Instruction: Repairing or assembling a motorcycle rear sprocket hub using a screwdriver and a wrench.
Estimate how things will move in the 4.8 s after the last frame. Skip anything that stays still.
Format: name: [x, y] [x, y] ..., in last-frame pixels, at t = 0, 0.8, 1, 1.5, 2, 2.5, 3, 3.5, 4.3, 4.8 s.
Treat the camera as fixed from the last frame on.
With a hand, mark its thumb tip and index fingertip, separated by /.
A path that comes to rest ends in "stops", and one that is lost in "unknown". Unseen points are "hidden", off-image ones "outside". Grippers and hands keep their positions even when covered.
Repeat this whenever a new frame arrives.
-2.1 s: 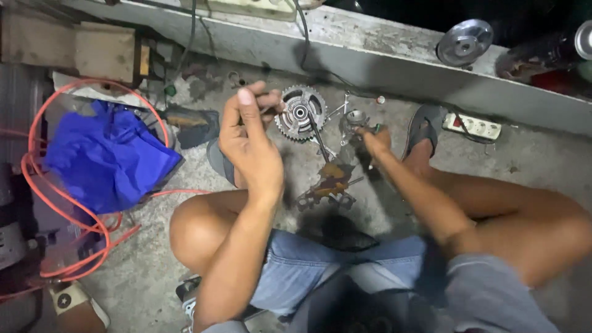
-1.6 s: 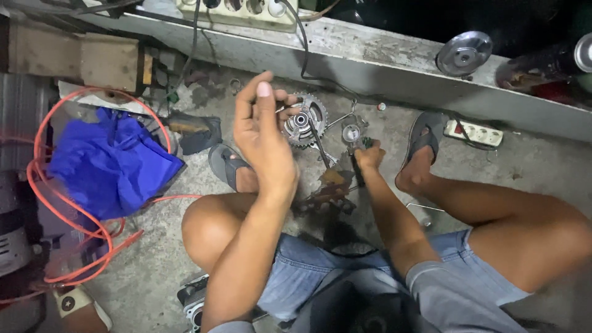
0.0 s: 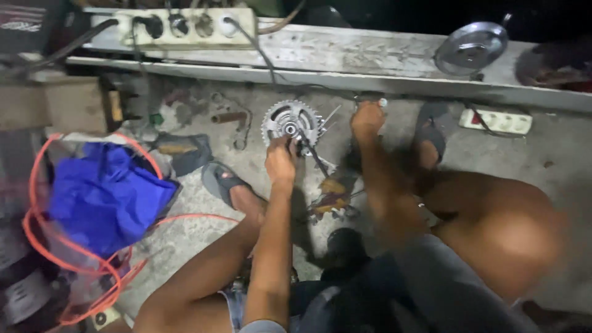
toothed rear sprocket hub: [290, 129] [290, 129] [290, 129] [286, 138] [274, 165] [356, 201] [349, 232] [349, 223] [313, 224] [313, 220]
silver ring wrench: hidden [328, 98] [324, 119] [325, 120] [368, 109] [444, 129] [429, 171] [430, 164] [346, 218] [331, 253]
left hand: [293, 140]/[289, 141] [280, 136]/[285, 139] [258, 148]/[260, 152] [261, 148]/[267, 156] [195, 200]/[224, 211] [300, 211]/[325, 172] [280, 225]/[321, 193] [296, 232]/[322, 201] [252, 239]/[286, 231] [248, 234]/[276, 248]
right hand: [360, 108]/[364, 107] [328, 104]/[328, 112] [311, 122]/[319, 123] [309, 129]/[313, 124] [325, 127]/[334, 125] [400, 140]/[400, 153] [380, 182]/[391, 189] [379, 166]/[386, 176] [341, 219]/[337, 201] [322, 238]/[316, 219]

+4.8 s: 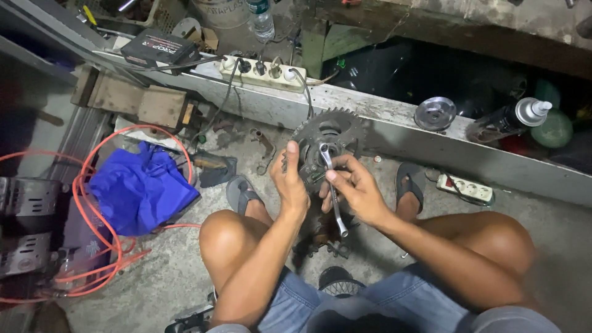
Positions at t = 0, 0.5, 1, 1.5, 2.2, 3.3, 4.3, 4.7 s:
toothed rear sprocket hub: [328, 150] [329, 147] [322, 136] [324, 141] [365, 135] [358, 158] [353, 140] [349, 144]
silver ring wrench: [333, 190] [334, 184] [329, 162] [371, 187] [387, 187] [401, 194] [387, 185] [383, 187]
dirty yellow-brown rag: [324, 228] [324, 228] [324, 228] [324, 228] [333, 224] [307, 187] [292, 150] [283, 158]
left hand: [292, 141]/[301, 167] [295, 137]/[310, 159] [289, 135]/[299, 140] [275, 115]/[314, 127] [334, 233]/[325, 215] [296, 140]/[331, 146] [277, 138]/[286, 129] [272, 140]/[272, 130]
right hand: [330, 172]/[327, 166] [330, 168]/[325, 165] [324, 164]/[321, 158] [339, 142]/[348, 144] [384, 125]/[383, 141] [383, 122]/[379, 132] [382, 118]/[375, 128] [379, 124]/[374, 138]

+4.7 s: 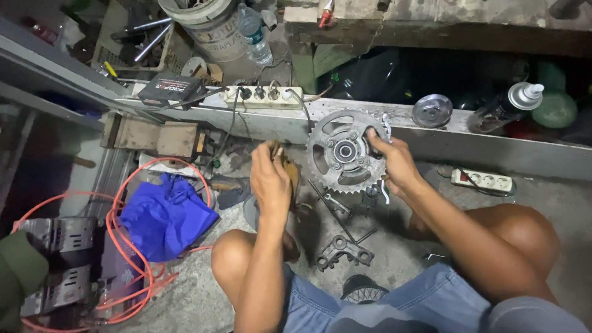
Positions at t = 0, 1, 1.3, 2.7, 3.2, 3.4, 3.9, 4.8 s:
toothed rear sprocket hub: [346, 151] [347, 150] [339, 150] [343, 145] [346, 142] [350, 140] [324, 145] [314, 145]
silver ring wrench: [384, 187] [384, 170] [384, 139] [392, 135] [396, 131] [399, 131] [372, 141] [335, 155]
dirty yellow-brown rag: [287, 171] [316, 175] [317, 170] [318, 169] [313, 165] [313, 161] [278, 164] [270, 165]
left hand: [274, 156]/[273, 147] [318, 158]/[293, 146] [299, 146]/[300, 148] [294, 149]/[295, 157] [299, 153]/[328, 149] [327, 159]/[336, 157] [299, 148]/[297, 142] [294, 154]/[286, 150]
right hand: [370, 128]/[369, 142] [370, 132]/[372, 152] [362, 130]/[363, 148] [376, 131]/[375, 149] [376, 126]/[373, 136] [374, 121]/[368, 126] [360, 138]/[354, 156] [342, 164]/[334, 169]

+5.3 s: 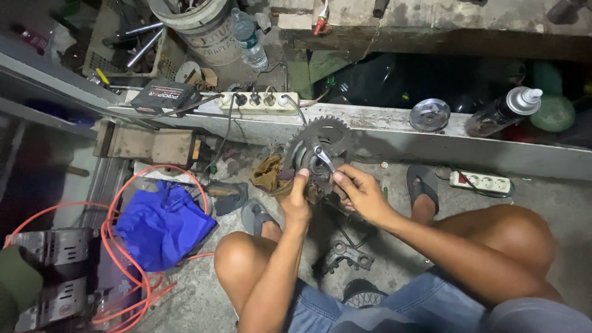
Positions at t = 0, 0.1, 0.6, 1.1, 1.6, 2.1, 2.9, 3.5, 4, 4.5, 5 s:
toothed rear sprocket hub: [317, 154] [320, 156] [317, 158] [314, 159] [317, 174] [304, 172] [314, 191] [313, 193] [322, 204] [316, 200] [311, 199]
silver ring wrench: [331, 166] [335, 174] [332, 169] [330, 168] [328, 175] [355, 174] [355, 209] [347, 207] hidden hidden hidden
dirty yellow-brown rag: [275, 177] [277, 180] [278, 184] [275, 188] [282, 187] [279, 186] [297, 211] [293, 212] [298, 211] [293, 192] [279, 200]
dark T-handle socket wrench: [341, 231] [341, 231] [341, 231] [341, 231] [341, 231] [341, 231] [343, 218] [345, 210] [312, 191] [314, 185] [305, 169]
left hand: [300, 165]/[294, 160] [306, 166]/[294, 157] [305, 171]/[298, 166] [309, 172]/[303, 172] [302, 177]/[299, 182] [292, 179]/[294, 181] [311, 203]/[306, 211] [305, 209]/[300, 210] [308, 216]/[303, 214] [300, 202]/[288, 198] [293, 211]/[278, 209]
right hand: [337, 174]/[331, 182] [337, 175]/[331, 184] [337, 175]/[335, 184] [338, 177]/[336, 185] [336, 182]/[335, 190] [349, 180]/[348, 182] [354, 232]/[355, 229] [363, 222]/[366, 217] [336, 202]/[354, 203] [333, 203]/[342, 199] [320, 190]/[328, 186]

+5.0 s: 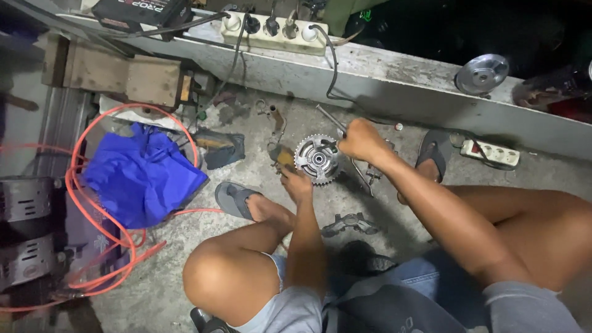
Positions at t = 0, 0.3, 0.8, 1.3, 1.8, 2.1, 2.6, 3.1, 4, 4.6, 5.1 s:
toothed rear sprocket hub: [318, 159] [318, 160] [319, 158] [313, 157] [311, 159] [315, 158] [308, 167] stops
silver ring wrench: hidden hidden hidden [365, 179] [364, 178] [370, 180] [381, 184] [375, 175] [364, 159] stops
dark T-handle socket wrench: [340, 130] [324, 143] [403, 169] [379, 192] [372, 185] [384, 184] [372, 152] [369, 144] [352, 145] stops
silver open-end wrench: [361, 176] [361, 176] [361, 176] [361, 176] [361, 176] [361, 176] [361, 176] [361, 176] [347, 162] [349, 161] [348, 166]
left hand: [298, 171]/[281, 168] [303, 171]/[287, 165] [304, 171]/[291, 168] [303, 175]/[291, 171] [304, 177]/[293, 174] [307, 181]/[298, 177] [295, 186]/[289, 184] [292, 180]/[288, 174] [297, 177]/[287, 170] stops
right hand: [343, 153]/[351, 149] [334, 161]/[344, 156] [396, 157]/[397, 172] [377, 195]/[381, 196] [374, 186]/[372, 188] [394, 186]/[389, 183] [392, 166]/[387, 167] [382, 162]/[394, 169] [347, 185]/[348, 169] [357, 175]/[356, 173] [353, 179]/[353, 177]

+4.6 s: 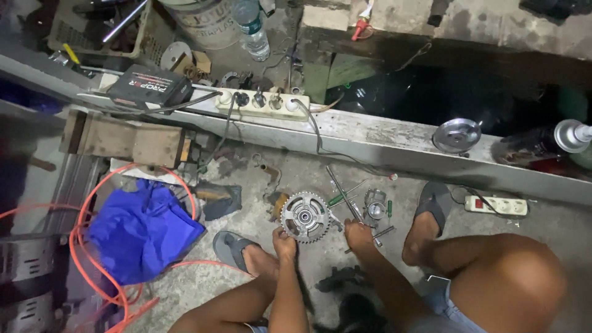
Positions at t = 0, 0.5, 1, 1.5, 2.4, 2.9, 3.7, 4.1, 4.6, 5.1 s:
silver ring wrench: [356, 213] [356, 213] [356, 213] [356, 213] [349, 213] [351, 216] [318, 216] [316, 221] stops
silver open-end wrench: [337, 221] [335, 227] [334, 221] [320, 235] [332, 206] stops
left hand: [291, 233]/[285, 222] [291, 232]/[285, 223] [307, 246]/[302, 236] [298, 244]/[286, 233] [288, 231]/[274, 225] [294, 229]/[292, 222] [310, 229]/[299, 207] [305, 234]/[298, 208] [304, 234]/[298, 208] [309, 224]/[294, 207]
right hand: [350, 230]/[350, 228] [345, 236]/[345, 233] [332, 228]/[335, 226] [324, 241]/[323, 239] [356, 226]/[353, 220] [359, 231]/[365, 228] [325, 219]/[324, 218] [321, 224]/[321, 224] [319, 225]/[319, 232] [318, 224]/[316, 231]

